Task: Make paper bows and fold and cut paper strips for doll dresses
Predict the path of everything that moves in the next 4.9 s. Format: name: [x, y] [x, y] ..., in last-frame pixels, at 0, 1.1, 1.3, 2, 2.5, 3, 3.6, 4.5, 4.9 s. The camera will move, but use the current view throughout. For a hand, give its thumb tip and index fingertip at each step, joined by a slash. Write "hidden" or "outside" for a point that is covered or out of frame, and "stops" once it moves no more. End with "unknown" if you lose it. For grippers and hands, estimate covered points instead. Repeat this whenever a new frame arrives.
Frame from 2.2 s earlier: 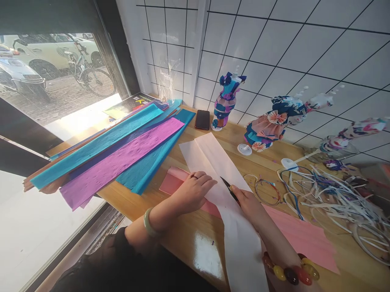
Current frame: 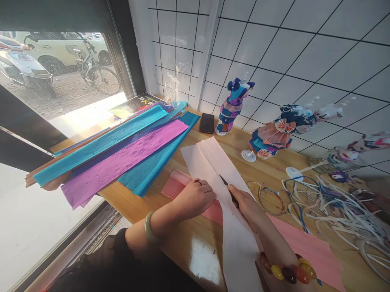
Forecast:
black and yellow thread snips: [229, 188] [228, 187] [228, 188] [225, 181] [224, 181] [224, 182] [221, 177] [221, 176] [219, 172]
wide pale pink paper strip: [229, 214] [229, 214] [230, 214] [229, 211] [228, 211] [228, 211] [228, 208] [229, 207] [228, 205]
right hand: [229, 185]/[229, 200] [229, 184]/[225, 198] [229, 185]/[224, 197] [226, 180]/[226, 193] [225, 180]/[225, 193] [224, 179]/[225, 192] [221, 174]/[223, 187] [219, 172]/[222, 184] [218, 169]/[219, 179]

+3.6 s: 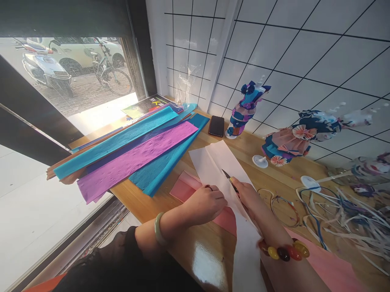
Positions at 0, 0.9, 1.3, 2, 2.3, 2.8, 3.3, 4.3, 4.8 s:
wide pale pink paper strip: [239, 215] [240, 214] [238, 212] [238, 213] [238, 213] [236, 216] [224, 203] [220, 203] [219, 202]
left hand: [224, 206]/[218, 208] [224, 206]/[218, 209] [224, 205]/[218, 208] [224, 206]/[219, 208] [225, 205]/[220, 208] [225, 212]/[227, 194] [213, 145]/[209, 141] [218, 144]/[211, 146] [216, 144]/[214, 146]
right hand: [231, 179]/[233, 192] [230, 177]/[233, 189] [228, 174]/[229, 184] [227, 174]/[227, 185] [227, 173]/[231, 185] [226, 174]/[234, 184] [227, 173]/[231, 184] [231, 172]/[234, 184] [232, 170]/[235, 184]

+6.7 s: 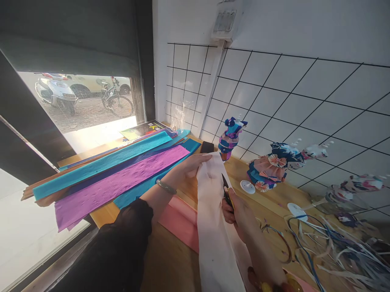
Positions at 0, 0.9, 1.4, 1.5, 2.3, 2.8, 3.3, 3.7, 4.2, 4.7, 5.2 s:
black and yellow thread snips: [227, 192] [227, 192] [227, 192] [227, 192] [232, 191] [231, 191] [231, 191] [232, 191] [234, 191] [236, 190] [237, 190]
narrow pale pink paper strip: [235, 237] [235, 239] [235, 239] [235, 239] [237, 240] [237, 240] [237, 241] [238, 241] [239, 240] stops
left hand: [212, 158]/[219, 159] [212, 158]/[218, 159] [214, 158]/[219, 159] [215, 159]/[220, 160] [218, 159]/[225, 160] [219, 160]/[225, 160] [218, 160]/[225, 161] [219, 162]/[226, 162] [222, 162]/[228, 163] stops
right hand: [229, 187]/[232, 209] [229, 186]/[234, 206] [229, 186]/[232, 207] [229, 186]/[229, 204] [235, 186]/[226, 194] [235, 186]/[227, 196] [233, 186]/[233, 201] [236, 186]/[229, 197] [238, 186]/[231, 197] [239, 185]/[236, 202] [241, 185]/[238, 201]

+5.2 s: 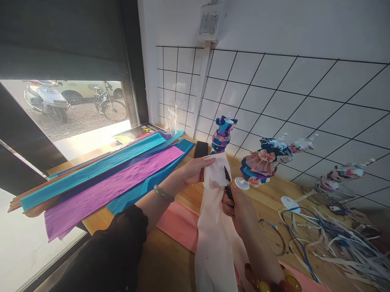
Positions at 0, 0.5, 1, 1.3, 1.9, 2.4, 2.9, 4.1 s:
black and yellow thread snips: [229, 187] [228, 187] [228, 186] [228, 186] [228, 187] [233, 187] [236, 187] [237, 185]
left hand: [215, 160]/[222, 160] [215, 161]/[222, 161] [215, 161]/[222, 161] [215, 161]/[222, 161] [216, 161]/[223, 159] [220, 162]/[227, 161] [223, 164]/[229, 165] [225, 164]/[232, 167]
right hand: [231, 182]/[230, 198] [231, 182]/[231, 200] [231, 182]/[232, 200] [229, 182]/[233, 199] [230, 182]/[234, 199] [235, 181]/[236, 201] [238, 180]/[236, 204] [239, 181]/[241, 198]

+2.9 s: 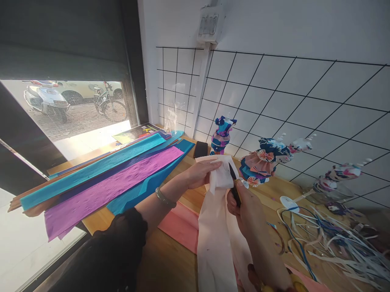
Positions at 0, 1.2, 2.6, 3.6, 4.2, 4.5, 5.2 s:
black and yellow thread snips: [235, 187] [236, 185] [237, 182] [255, 184] [269, 237] outside hidden
wide pale pink paper strip: [213, 228] [217, 228] [215, 229] [216, 232] [207, 260] [207, 264] [176, 254]
narrow pale pink paper strip: [237, 238] [238, 238] [237, 238] outside stops
left hand: [222, 163]/[228, 165] [224, 163]/[231, 166] [229, 165]/[233, 167] [219, 157]/[227, 161] [180, 135]/[191, 137] [167, 133]/[176, 134] [185, 150]/[191, 152]
right hand: [237, 180]/[235, 203] [238, 180]/[240, 197] [240, 180]/[239, 194] [261, 179]/[245, 185] [249, 240]/[257, 261] outside unknown

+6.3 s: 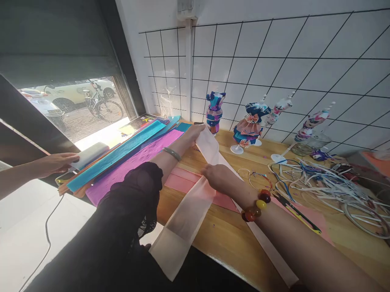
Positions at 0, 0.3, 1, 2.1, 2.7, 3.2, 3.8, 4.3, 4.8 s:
wide pale pink paper strip: [200, 195] [221, 191] [242, 197] [245, 199] [241, 192] [242, 190] [238, 183] [241, 191] [239, 191]
left hand: [207, 126]/[210, 129] [195, 129]/[199, 131] [198, 129]/[198, 132] [231, 187]/[230, 190] [225, 162]/[221, 170] [234, 181]/[227, 186] [235, 179]/[225, 191] [233, 180]/[226, 193] [216, 155]/[221, 163]
right hand: [213, 175]/[208, 179] [234, 191]/[223, 197] [265, 213]/[256, 214] [259, 214]/[252, 213] [264, 210]/[257, 206] [265, 205]/[257, 197] [227, 185]/[227, 190] [248, 183]/[249, 194] [256, 194]/[255, 199]

